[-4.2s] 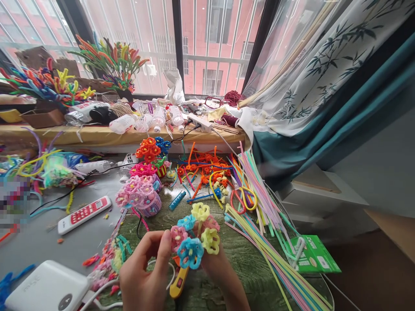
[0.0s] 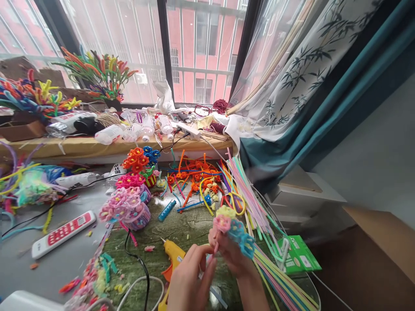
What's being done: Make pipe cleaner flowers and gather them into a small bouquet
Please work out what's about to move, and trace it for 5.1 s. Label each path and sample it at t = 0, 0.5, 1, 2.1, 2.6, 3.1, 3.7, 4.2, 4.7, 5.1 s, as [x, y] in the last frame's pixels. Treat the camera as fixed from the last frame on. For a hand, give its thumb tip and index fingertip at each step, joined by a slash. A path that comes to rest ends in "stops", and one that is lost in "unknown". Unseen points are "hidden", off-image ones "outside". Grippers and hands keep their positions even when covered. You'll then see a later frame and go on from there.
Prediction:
bouquet of pastel pipe cleaner flowers: [230, 232] [209, 215] [224, 178] [235, 173] [223, 180] [208, 187] [171, 191] [167, 190] [169, 191] [166, 192]
blue pipe cleaner flower: [246, 245] [216, 223] [228, 185] [243, 178] [236, 187] [214, 192] [168, 195] [163, 195] [165, 195] [161, 195]
left hand: [213, 260]/[215, 260] [196, 229]/[200, 232] [192, 226]/[196, 232] [221, 199]/[220, 197] [220, 199]/[222, 195] [213, 202]/[216, 210] [187, 201]/[187, 205] [183, 200]/[183, 205] [184, 202]/[183, 207] [183, 202]/[180, 207]
right hand: [216, 238]/[217, 242] [194, 219]/[198, 217] [213, 173]/[213, 183] [222, 170]/[226, 186] [213, 183]/[217, 183] [206, 204]/[206, 194] [221, 190]/[218, 186] [217, 189]/[215, 182] [203, 196]/[201, 187] [216, 196]/[213, 194]

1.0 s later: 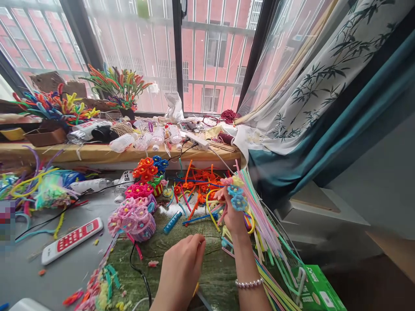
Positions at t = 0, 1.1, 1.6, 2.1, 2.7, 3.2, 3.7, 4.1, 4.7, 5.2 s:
bouquet of pastel pipe cleaner flowers: [235, 194] [246, 188] [233, 196] [218, 202] [180, 205] [177, 204] [179, 205] [176, 205] [177, 204] [179, 205]
blue pipe cleaner flower: [239, 201] [254, 195] [247, 204] [224, 208] [177, 209] [173, 209] [175, 209] [171, 209] [172, 207] [176, 209]
left hand: [200, 243]/[204, 249] [230, 215]/[229, 213] [229, 215]/[232, 211] [223, 219]/[225, 228] [197, 217]/[196, 220] [193, 216]/[192, 221] [194, 218]/[192, 222] [193, 219]/[189, 222] [194, 216]/[190, 222] [196, 216]/[192, 221]
right hand: [223, 188]/[223, 198] [233, 186]/[236, 202] [223, 198]/[227, 198] [215, 221]/[215, 210] [230, 204]/[227, 199] [225, 202]/[223, 195] [210, 209]/[209, 199] [224, 211]/[221, 207] [221, 215]/[219, 214] [225, 214]/[223, 213]

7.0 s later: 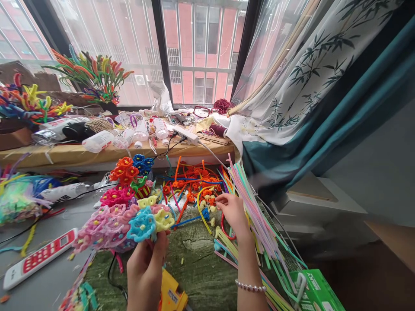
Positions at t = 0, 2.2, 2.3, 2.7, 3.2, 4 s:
bouquet of pastel pipe cleaner flowers: [148, 220] [116, 231] [118, 228] [124, 211] [124, 210] [121, 217]
small pale yellow pipe cleaner flower: hidden [153, 209] [153, 208] [149, 216] [154, 224] [173, 212]
blue pipe cleaner flower: [141, 226] [100, 259] [105, 249] hidden hidden hidden
left hand: [168, 234]/[168, 235] [160, 224]/[151, 222] [158, 220]/[154, 225] [151, 212]/[155, 213] [147, 207]/[158, 210] [146, 214]/[156, 215]
right hand: [216, 203]/[214, 203] [150, 228]/[154, 227] [150, 226]/[155, 228] [146, 239]/[155, 233] [141, 252]/[153, 245] [162, 234]/[168, 231]

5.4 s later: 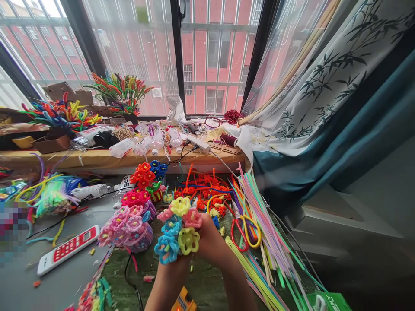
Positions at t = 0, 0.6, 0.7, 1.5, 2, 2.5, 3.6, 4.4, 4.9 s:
bouquet of pastel pipe cleaner flowers: [178, 229] [179, 221] [177, 221] [188, 213] [189, 217] [190, 226] [179, 225] [170, 228] [178, 217]
blue pipe cleaner flower: [167, 249] hidden hidden hidden [181, 234] [190, 246] [175, 238] [159, 245] [166, 237]
pink pipe cleaner flower: hidden hidden hidden hidden [177, 202] [172, 214] [164, 218] [159, 218] [160, 206]
right hand: [175, 240]/[175, 242] [184, 219]/[186, 229] [182, 219]/[184, 228] [193, 217]/[191, 224] [175, 230]/[177, 217] [173, 248]/[173, 218] [165, 252]/[161, 240] [168, 257]/[161, 241] [176, 225]/[174, 214]

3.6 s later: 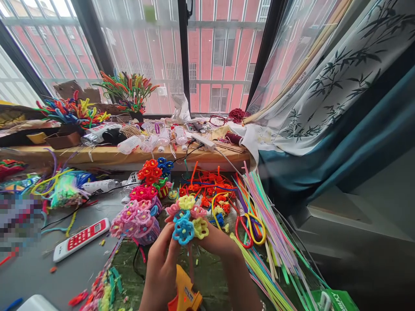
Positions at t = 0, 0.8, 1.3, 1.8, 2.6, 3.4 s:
bouquet of pastel pipe cleaner flowers: [187, 219] [179, 221] [186, 211] [196, 202] [203, 203] [221, 203]
blue pipe cleaner flower: [184, 231] [168, 236] [175, 229] [185, 215] [185, 208] [179, 193]
pink pipe cleaner flower: [172, 211] [168, 211] [169, 199] [187, 191] [195, 189] [196, 176]
left hand: [181, 235]/[184, 219] [183, 239]/[181, 225] [185, 226]/[182, 218] [195, 217]/[192, 226] [186, 218]/[177, 231] [190, 200]/[189, 209]
right hand: [176, 242]/[171, 232] [178, 247]/[170, 233] [185, 218]/[182, 208] [196, 206]/[191, 199] [200, 209]/[200, 202] [200, 205]/[205, 198]

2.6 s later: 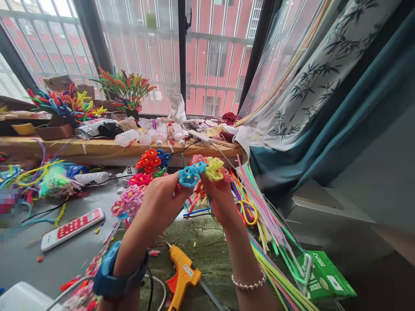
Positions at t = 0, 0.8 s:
bouquet of pastel pipe cleaner flowers: [204, 172] [219, 173]
blue pipe cleaner flower: [189, 177] [182, 168]
left hand: [189, 186]/[182, 196] [192, 173]/[190, 183]

